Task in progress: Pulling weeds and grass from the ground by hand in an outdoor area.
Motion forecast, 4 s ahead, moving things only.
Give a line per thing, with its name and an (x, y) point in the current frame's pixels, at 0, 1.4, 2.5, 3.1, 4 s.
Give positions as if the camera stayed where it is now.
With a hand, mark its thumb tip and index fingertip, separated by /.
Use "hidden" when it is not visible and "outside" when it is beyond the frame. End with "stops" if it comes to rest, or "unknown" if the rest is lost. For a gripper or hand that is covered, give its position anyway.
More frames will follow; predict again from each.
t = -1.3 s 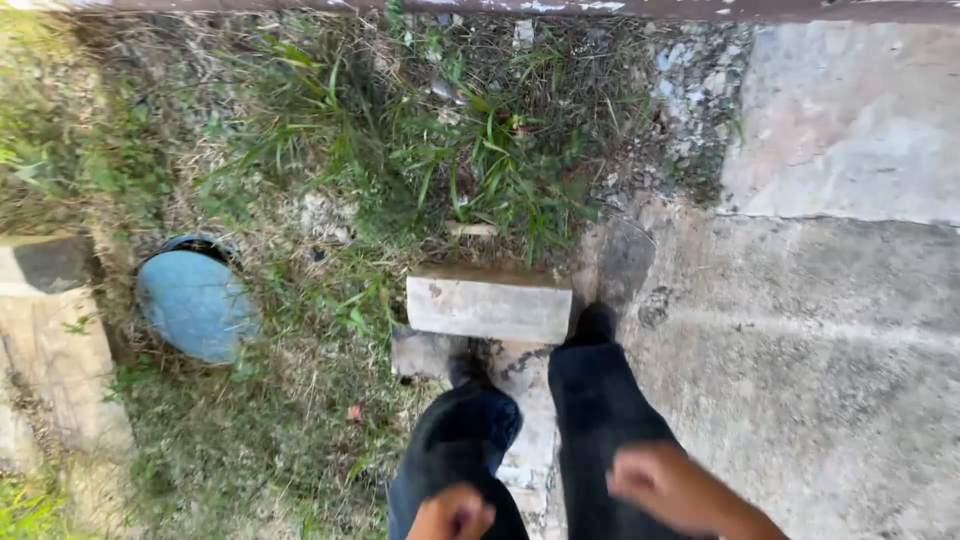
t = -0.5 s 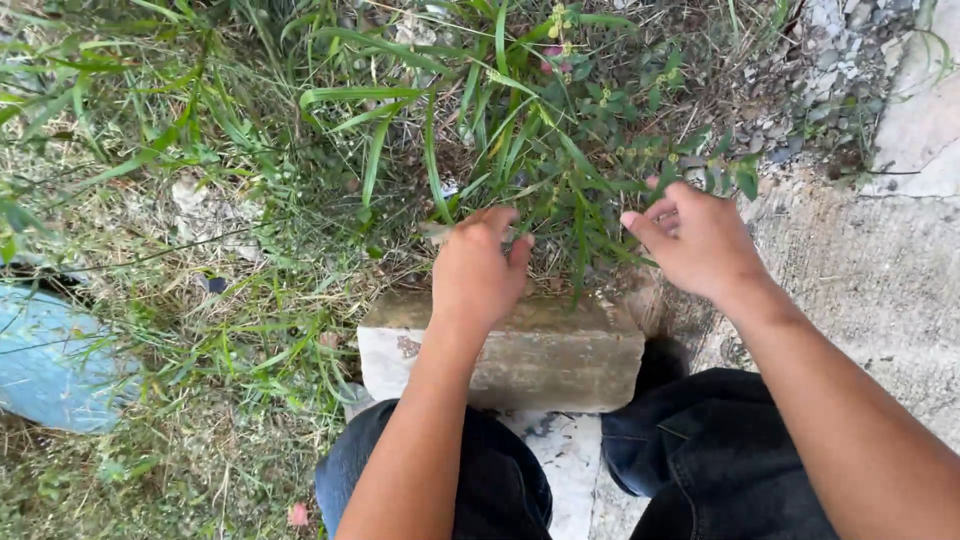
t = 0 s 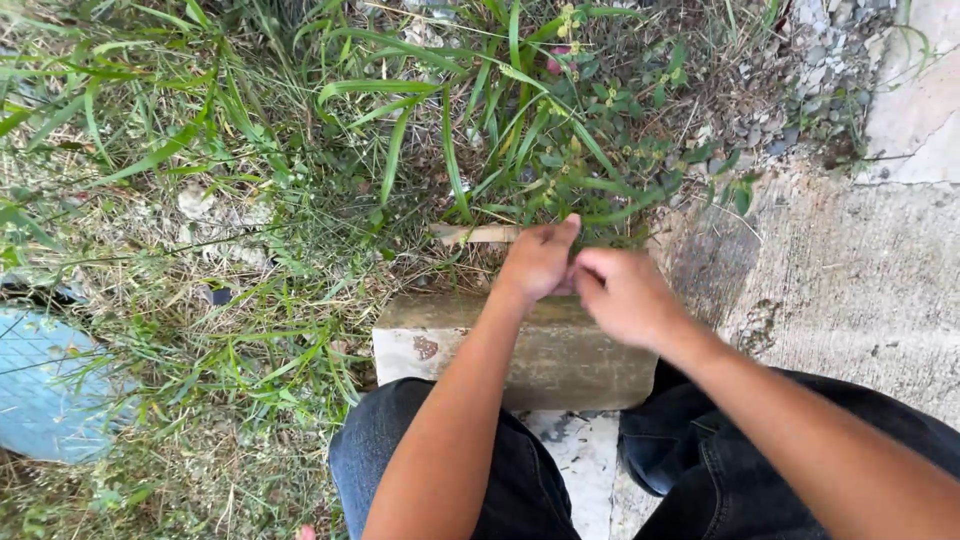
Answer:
left hand: (577, 222)/(576, 236) (547, 204)/(555, 231) (444, 268)/(473, 252) (444, 282)/(479, 261) (446, 246)/(471, 230)
right hand: (576, 279)/(572, 293) (524, 370)/(567, 306) (618, 267)/(618, 264) (624, 255)/(638, 262) (520, 299)/(536, 299)

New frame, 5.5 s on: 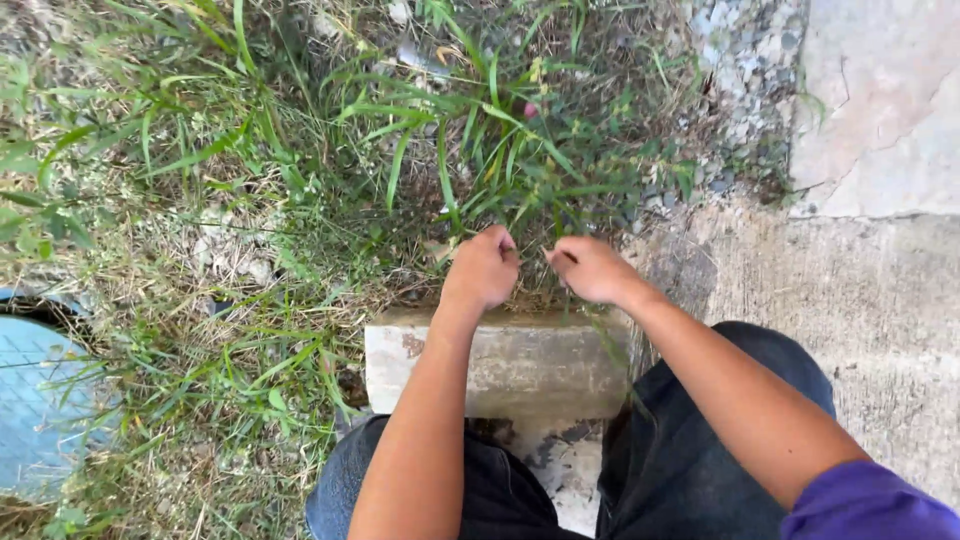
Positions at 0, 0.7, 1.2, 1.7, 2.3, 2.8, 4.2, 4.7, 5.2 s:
tuft of thin grass blades: hidden (503, 300) (531, 257) (475, 239) hidden hidden hidden hidden hidden
left hand: (511, 257)/(514, 261) (524, 283)/(502, 277) (540, 249)/(537, 252) (459, 273)/(471, 255) (365, 248)/(379, 233) (437, 270)/(431, 258) (522, 221)/(510, 207) (556, 234)/(554, 213) (561, 232)/(551, 223)
right hand: (554, 263)/(554, 281) (537, 294)/(536, 284) (547, 256)/(544, 255) (539, 245)/(532, 240) (543, 267)/(535, 258) (547, 284)/(540, 288) (544, 294)/(546, 298) (542, 298)/(549, 301) (538, 299)/(547, 302)

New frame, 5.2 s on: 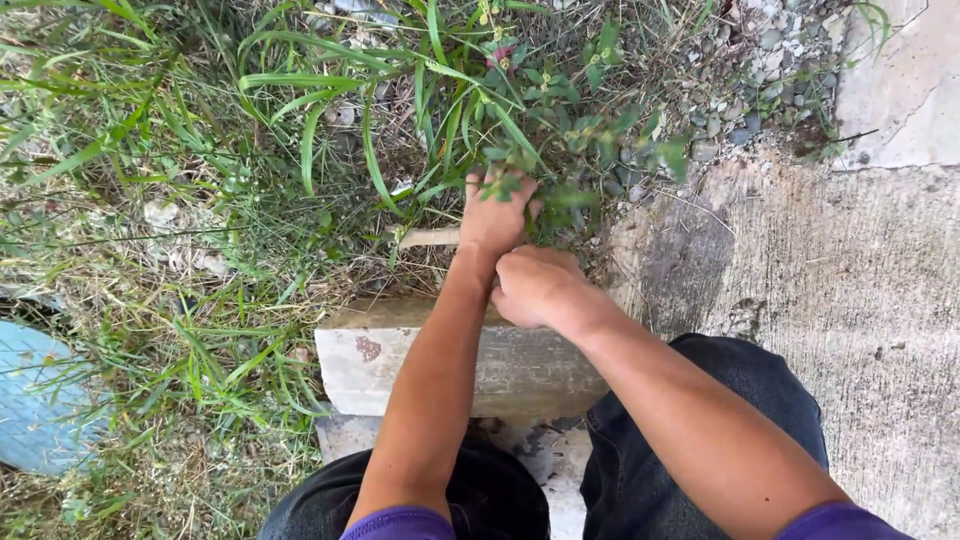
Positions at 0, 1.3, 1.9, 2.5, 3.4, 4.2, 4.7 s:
broadleaf weed plant: (582, 120) (582, 120) (582, 120) (582, 120) (503, 99) hidden hidden
left hand: (539, 203)/(528, 194) (491, 200)/(470, 232) (275, 256)/(238, 239) (404, 334)/(377, 288) (410, 331)/(381, 311) (400, 331)/(374, 321) (394, 330)/(371, 328)
right hand: (499, 296)/(514, 295) (484, 335)/(493, 331) (510, 311)/(519, 321) (534, 184)/(550, 148) (564, 159)/(550, 174) (231, 311)/(221, 309) (397, 243)/(368, 191)

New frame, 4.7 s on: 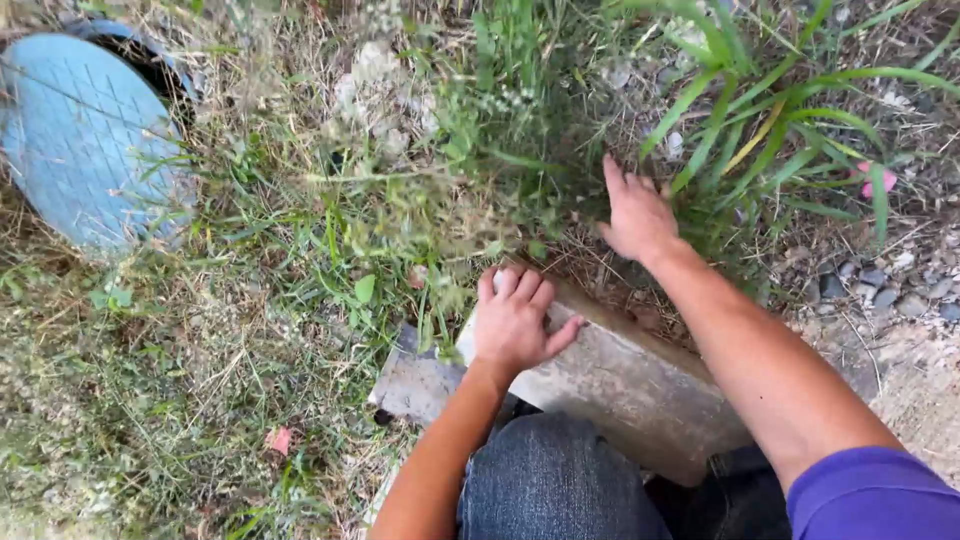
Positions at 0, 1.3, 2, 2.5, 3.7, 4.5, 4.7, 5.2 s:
left hand: (577, 318)/(545, 300) (584, 316)/(559, 290) (584, 315)/(561, 291) (588, 314)/(557, 290) (589, 314)/(553, 292) (623, 231)/(602, 231) (758, 176)/(738, 188) (705, 222)/(685, 215)
right hand: (600, 229)/(603, 164) outside (948, 371)/(954, 384) outside (934, 333)/(915, 329) (746, 278)/(730, 282) (761, 305)/(738, 309) (821, 295)/(801, 279)

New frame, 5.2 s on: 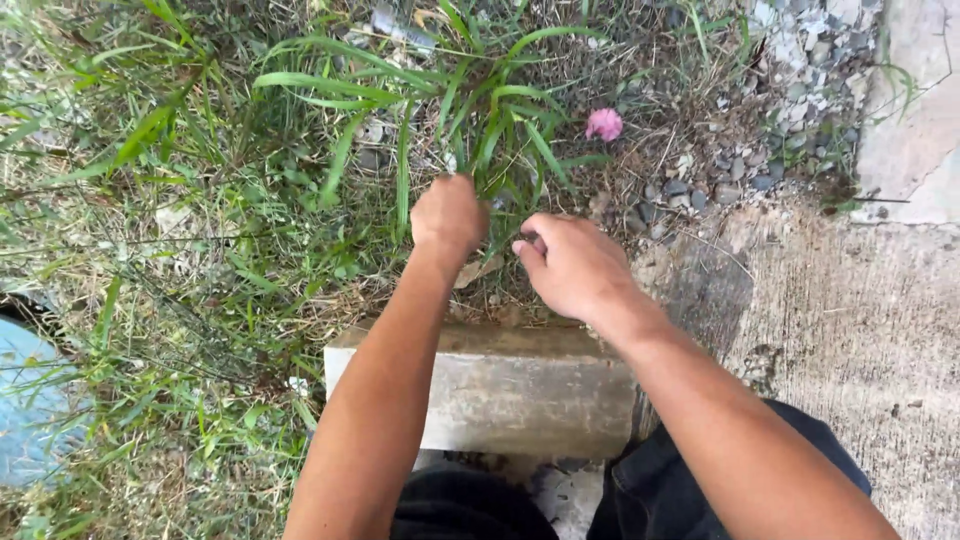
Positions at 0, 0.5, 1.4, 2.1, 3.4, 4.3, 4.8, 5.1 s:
left hand: (482, 218)/(468, 220) (474, 221)/(476, 227) (487, 220)/(486, 227) (453, 291)/(448, 287) (406, 344)/(395, 316) (406, 341)/(384, 301) (398, 196)/(395, 202) (481, 182)/(455, 202)
right hand: (521, 252)/(523, 241) (522, 242)/(521, 225) (551, 241)/(546, 232) (545, 296)/(535, 261) (527, 201)/(536, 189) (519, 76)/(515, 80) (518, 109)/(534, 114) (511, 110)/(529, 136)

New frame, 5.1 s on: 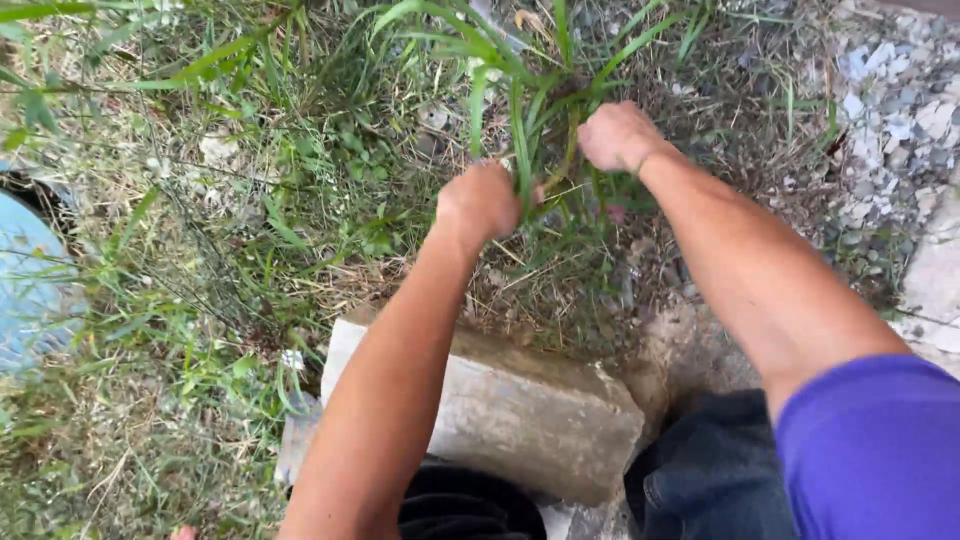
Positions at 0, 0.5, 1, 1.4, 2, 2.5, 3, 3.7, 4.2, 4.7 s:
left hand: (538, 200)/(505, 212) (476, 91)/(497, 80) (12, 112)/(13, 91) (357, 90)/(375, 94) (485, 199)/(470, 204) (408, 152)/(402, 134) (518, 225)/(495, 222) (508, 184)/(497, 188) (513, 168)/(500, 181) (480, 164)/(460, 193)
right hand: (582, 138)/(593, 167) (476, 73)/(505, 107) (549, 142)/(563, 162) (551, 160)/(537, 128) (509, 162)/(522, 183) (487, 146)/(485, 159) (523, 180)/(547, 191) unknown

